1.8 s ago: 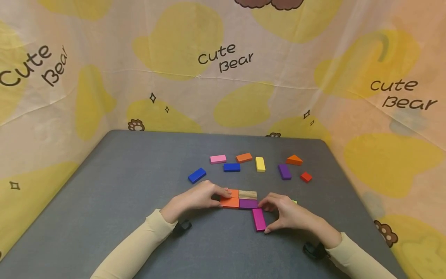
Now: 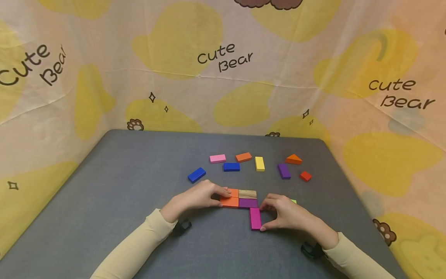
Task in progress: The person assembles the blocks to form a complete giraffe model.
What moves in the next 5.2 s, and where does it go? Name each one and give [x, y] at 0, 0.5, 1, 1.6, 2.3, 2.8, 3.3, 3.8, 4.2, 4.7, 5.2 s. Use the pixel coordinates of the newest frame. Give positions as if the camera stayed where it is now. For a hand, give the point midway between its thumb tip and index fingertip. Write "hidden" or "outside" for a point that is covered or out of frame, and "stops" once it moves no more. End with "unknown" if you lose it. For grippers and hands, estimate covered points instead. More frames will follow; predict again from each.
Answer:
right hand: [258, 221] [257, 221] [258, 219] [250, 205] stops

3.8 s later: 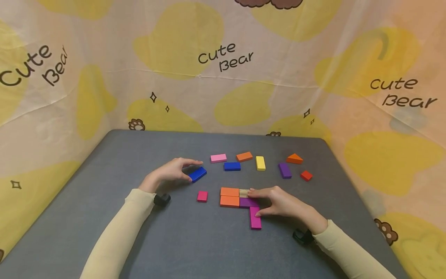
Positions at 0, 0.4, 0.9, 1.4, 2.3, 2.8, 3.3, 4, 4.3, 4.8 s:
blue rectangular block: [198, 174] [198, 174] [199, 175] [202, 175] [218, 207] [220, 214] stops
left hand: [195, 172] [195, 173] [196, 174] [199, 175] [216, 208] [217, 216] stops

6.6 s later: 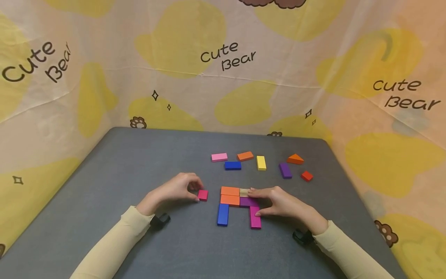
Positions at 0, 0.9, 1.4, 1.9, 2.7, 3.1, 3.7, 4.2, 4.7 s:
small pink square block: [203, 195] [215, 216] [219, 228] stops
left hand: [198, 196] [211, 217] [215, 229] [214, 232] [210, 234] [212, 235] [216, 215] [226, 207] [226, 207]

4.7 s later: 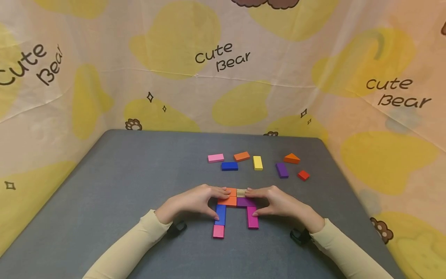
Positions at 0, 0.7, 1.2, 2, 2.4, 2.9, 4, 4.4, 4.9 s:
small lime green square block: hidden [289, 203] [289, 203] [277, 207] [266, 220] [256, 228] [257, 233] stops
right hand: [247, 205] [283, 200] [288, 206] [276, 211] [265, 223] [255, 231] [256, 236] [258, 236] [261, 237]

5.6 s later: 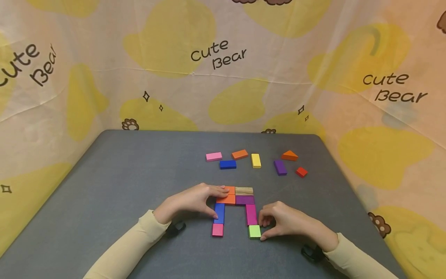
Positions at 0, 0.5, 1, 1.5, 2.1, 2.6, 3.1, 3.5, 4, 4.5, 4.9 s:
dark purple rectangular block: [280, 167] [280, 167] [280, 167] [280, 167] [280, 167] [280, 167] [281, 167] [280, 168] [274, 173] [269, 183] [265, 189]
right hand: [259, 234] [258, 234] [258, 234] [257, 233] [268, 188] [277, 168] [278, 168] [277, 168] [270, 173] [265, 184] [262, 190]

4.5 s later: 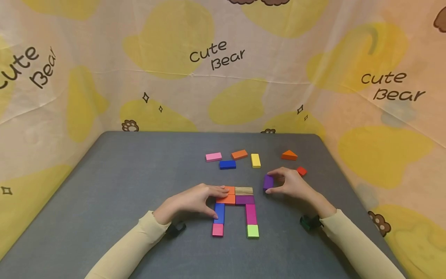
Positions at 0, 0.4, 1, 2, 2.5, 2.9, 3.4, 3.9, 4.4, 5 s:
dark purple rectangular block: [268, 183] [264, 189] [261, 192] stops
yellow rectangular block: [256, 160] [256, 160] [256, 160] [256, 160] [256, 160] [256, 160] [255, 160] [256, 160] [259, 161] [265, 167]
right hand: [265, 184] [261, 190] [257, 194] [259, 186] [261, 160] [257, 159] [255, 160] [255, 161] [259, 162] [265, 168]

